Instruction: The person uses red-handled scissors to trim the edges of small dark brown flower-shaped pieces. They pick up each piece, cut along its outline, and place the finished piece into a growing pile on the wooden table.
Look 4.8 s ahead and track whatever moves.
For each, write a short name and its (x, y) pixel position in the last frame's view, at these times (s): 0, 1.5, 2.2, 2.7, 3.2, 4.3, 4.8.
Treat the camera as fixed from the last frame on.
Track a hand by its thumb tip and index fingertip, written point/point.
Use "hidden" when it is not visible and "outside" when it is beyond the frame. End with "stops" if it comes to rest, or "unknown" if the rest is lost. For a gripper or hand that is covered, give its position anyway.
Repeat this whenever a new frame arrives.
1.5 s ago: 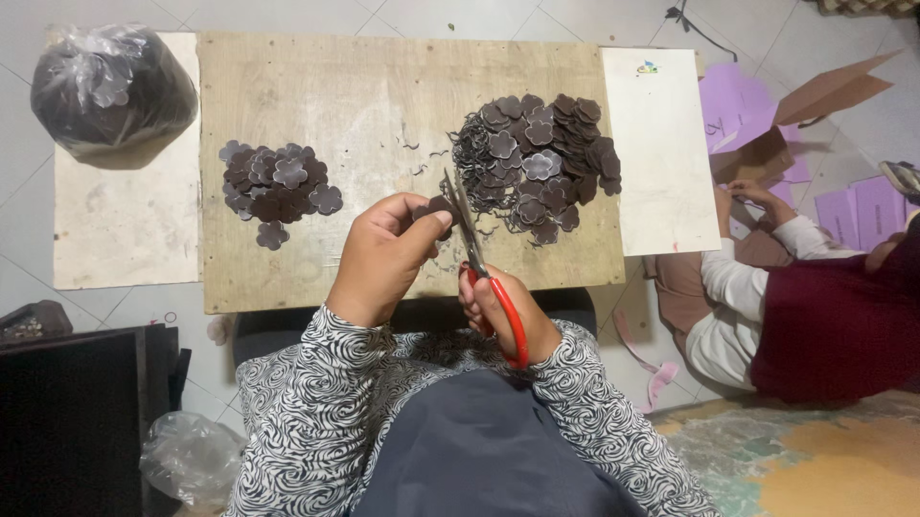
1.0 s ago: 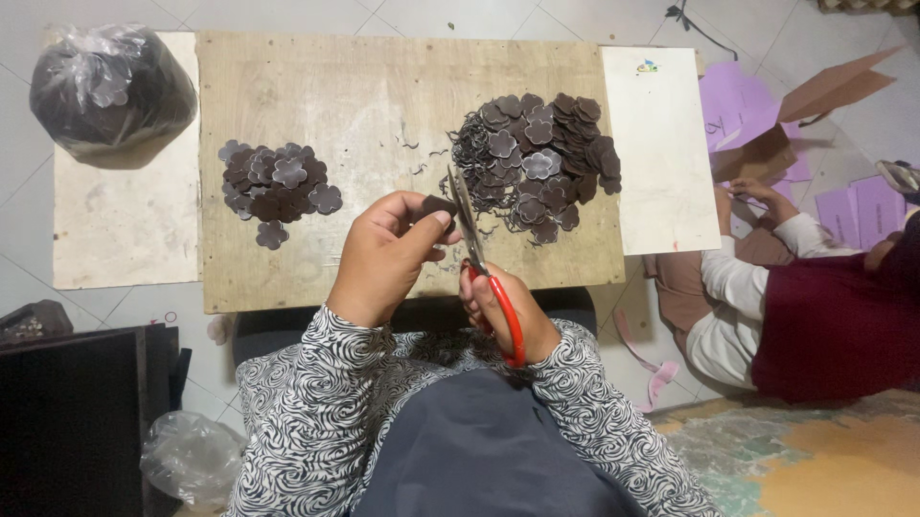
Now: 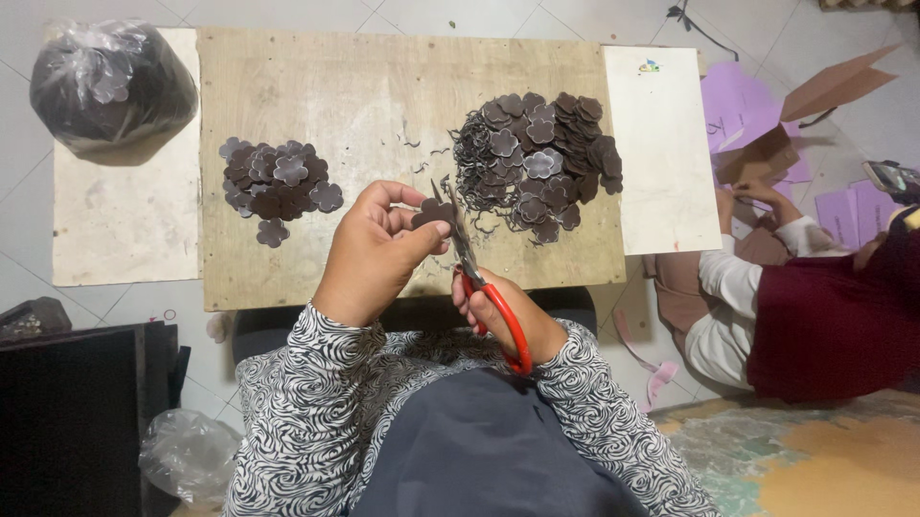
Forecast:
dark brown flower-shaped piece: (434, 217) (439, 225) (439, 223) (448, 225) (461, 224) (469, 228) (462, 230)
left hand: (439, 228)/(425, 204) (437, 237)/(419, 210) (438, 230)/(416, 208) (448, 238)/(433, 219) (458, 230)/(458, 226) (464, 236)/(462, 236) (457, 236)/(455, 233)
right hand: (475, 296)/(459, 304) (473, 308)/(469, 310) (469, 291)/(468, 307) (478, 306)/(463, 309) (501, 308)/(454, 302) (488, 283)/(463, 299) (485, 286)/(478, 305)

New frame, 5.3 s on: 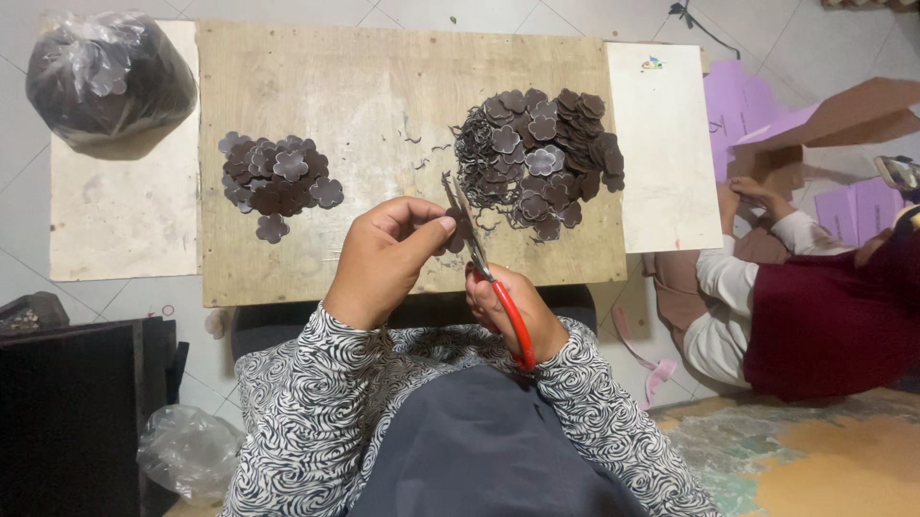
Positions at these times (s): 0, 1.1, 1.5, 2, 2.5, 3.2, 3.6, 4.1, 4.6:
red-handled scissors: (484, 271) (475, 274) (478, 270) (528, 247) (542, 236) (586, 231) stops
dark brown flower-shaped piece: (453, 230) (429, 230) (432, 228) (412, 225) hidden hidden hidden hidden hidden
left hand: (444, 224)/(451, 224) (432, 223)/(433, 225) (430, 219)/(433, 222) (396, 209)/(415, 209) (313, 194)/(220, 175) (452, 233)/(383, 165) (523, 203)/(458, 112) (442, 119)/(366, 82) (532, 155)/(501, 107)
right hand: (479, 282)/(475, 303) (466, 291)/(474, 305) (464, 284)/(474, 302) (521, 246)/(512, 269) (542, 230)/(526, 252) (578, 220)/(562, 239) (583, 221)/(566, 240) (578, 225)/(563, 244) (585, 223)/(571, 243)

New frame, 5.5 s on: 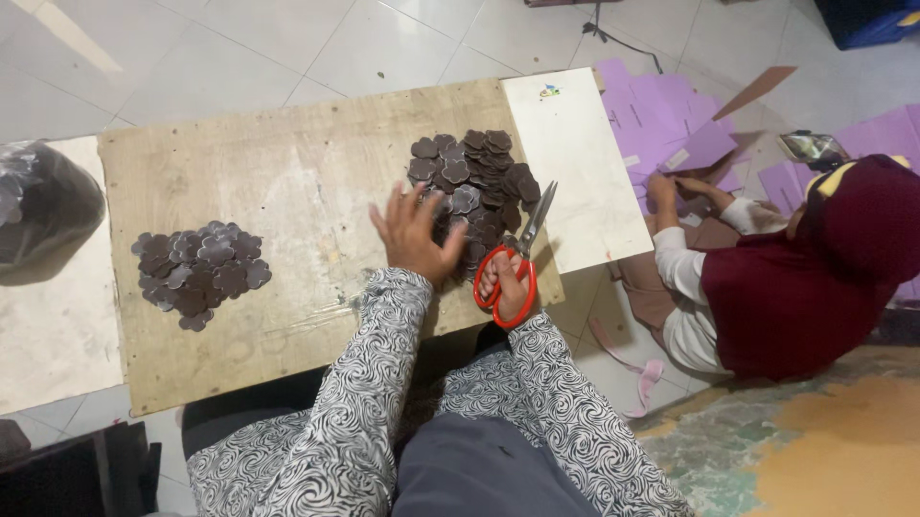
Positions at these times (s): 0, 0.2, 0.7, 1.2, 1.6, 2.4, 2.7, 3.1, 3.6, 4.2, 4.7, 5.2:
red-handled scissors: (517, 256) (519, 255) (519, 256) (520, 255) (518, 258) (521, 256) (519, 258) (523, 256) (521, 257) (476, 259) (414, 329) (428, 320)
dark brown flower-shaped piece: hidden hidden hidden hidden (434, 220) (391, 250) (379, 274) (379, 295) (392, 261) (378, 231) (372, 259) (364, 261)
left hand: (465, 224)/(440, 191) (476, 253)/(463, 202) (476, 253)/(464, 220) (467, 235)/(466, 225) (428, 215)/(436, 214) (372, 240)/(393, 210) (378, 233)/(413, 240) (367, 224)/(462, 256) (363, 235)/(409, 237) (364, 233)/(379, 213) (363, 270)/(365, 255) (360, 277)/(351, 280)
right hand: (502, 244)/(495, 267) (502, 243)/(495, 266) (500, 242)/(495, 266) (499, 238)/(494, 262) (498, 239)/(497, 265) (498, 242)/(493, 265) (499, 242)/(492, 267) (498, 241)/(491, 266) (498, 241)/(494, 264) (444, 266)/(450, 287) (394, 367)/(394, 353) (420, 347)/(381, 335)

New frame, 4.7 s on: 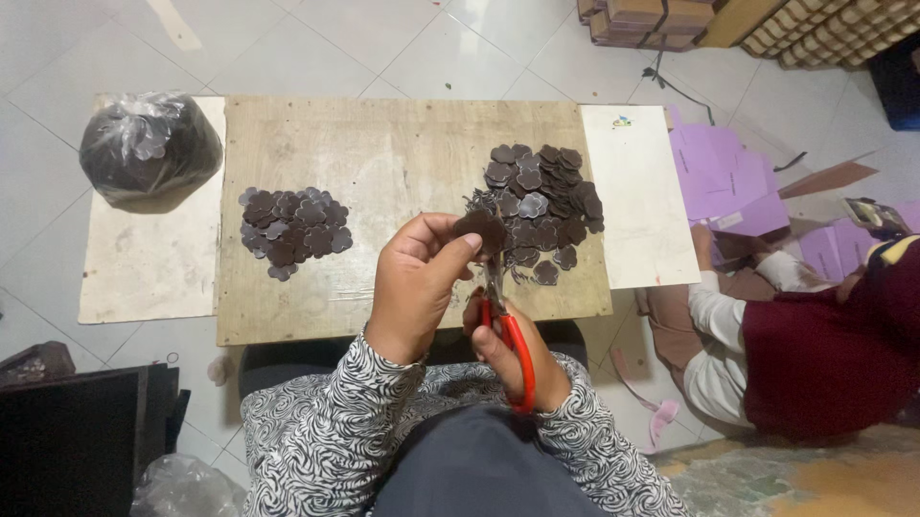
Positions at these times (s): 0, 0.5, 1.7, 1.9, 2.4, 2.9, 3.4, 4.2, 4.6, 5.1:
red-handled scissors: (497, 304) (515, 297) (499, 303) (501, 302) (502, 303) (499, 301) (498, 300) (492, 303) stops
dark brown flower-shaped piece: (479, 234) (472, 235) (472, 244) (476, 245) (477, 247) (471, 249) (467, 248) (459, 250) stops
left hand: (471, 242)/(471, 231) (467, 248)/(457, 250) (465, 254)/(459, 258) (469, 255)/(461, 261) (471, 259)/(461, 266) (466, 257)/(459, 262) (458, 253)/(454, 259) (460, 249)/(468, 256) (457, 250)/(467, 253) (459, 250)/(460, 245)
right hand: (480, 333)/(470, 325) (510, 317)/(467, 305) (506, 322)/(470, 313) (504, 319)/(471, 316) (506, 320)/(472, 319) (504, 318)/(479, 331) (499, 319)/(485, 335) (490, 319)/(476, 332) (490, 319)/(486, 336) (490, 314)/(478, 332)

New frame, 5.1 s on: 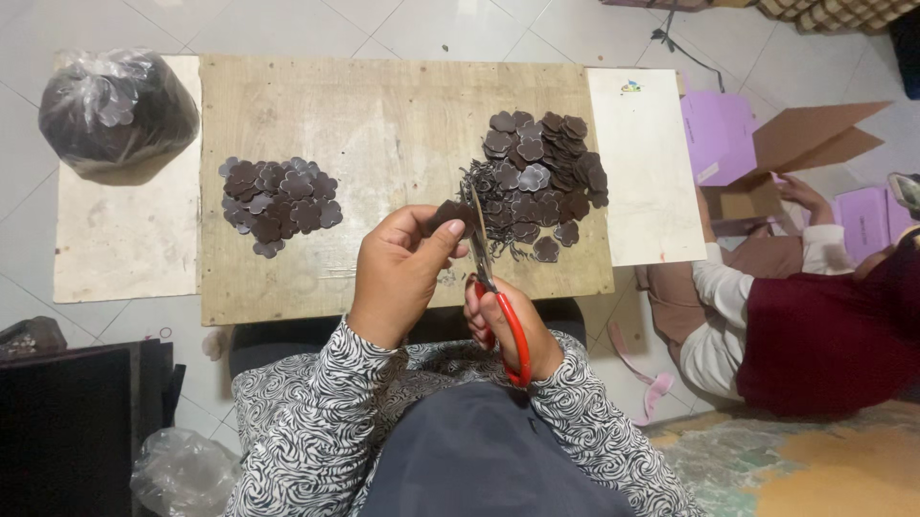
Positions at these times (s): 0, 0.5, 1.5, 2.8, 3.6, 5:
dark brown flower-shaped piece: (453, 221) (455, 225) (450, 225) (454, 228) (457, 230) (458, 242)
left hand: (455, 228)/(456, 222) (457, 235)/(457, 228) (455, 235)/(453, 219) (456, 239)/(447, 214) (458, 240)/(448, 228) (463, 248)/(461, 247)
right hand: (487, 296)/(475, 314) (488, 297)/(472, 314) (486, 300)/(480, 317) (480, 304)/(471, 317) (484, 303)/(466, 316) (490, 307)/(453, 305)

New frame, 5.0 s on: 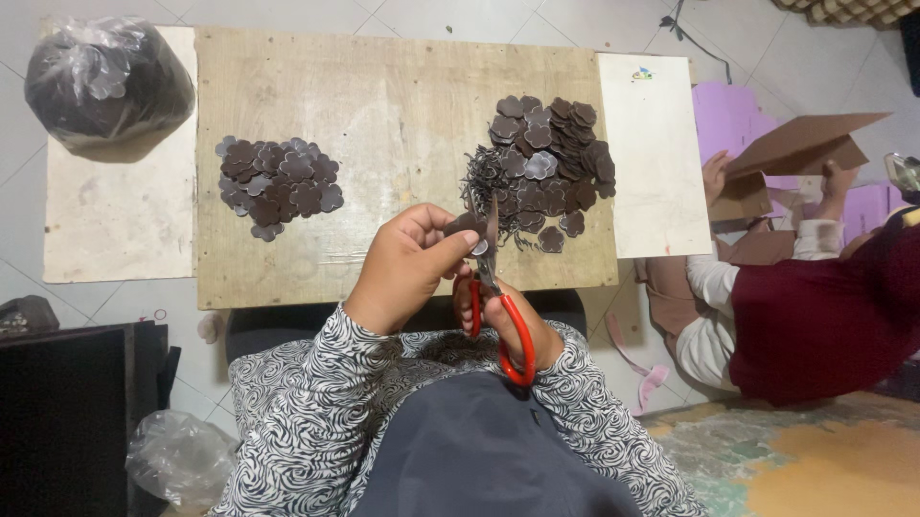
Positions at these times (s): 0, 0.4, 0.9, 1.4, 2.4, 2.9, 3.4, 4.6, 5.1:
right hand: (496, 297)/(456, 294) (496, 299)/(466, 307) (493, 307)/(458, 305) (505, 306)/(458, 292) (495, 304)/(458, 301) (496, 303)/(459, 302) (492, 308)/(465, 309) stops

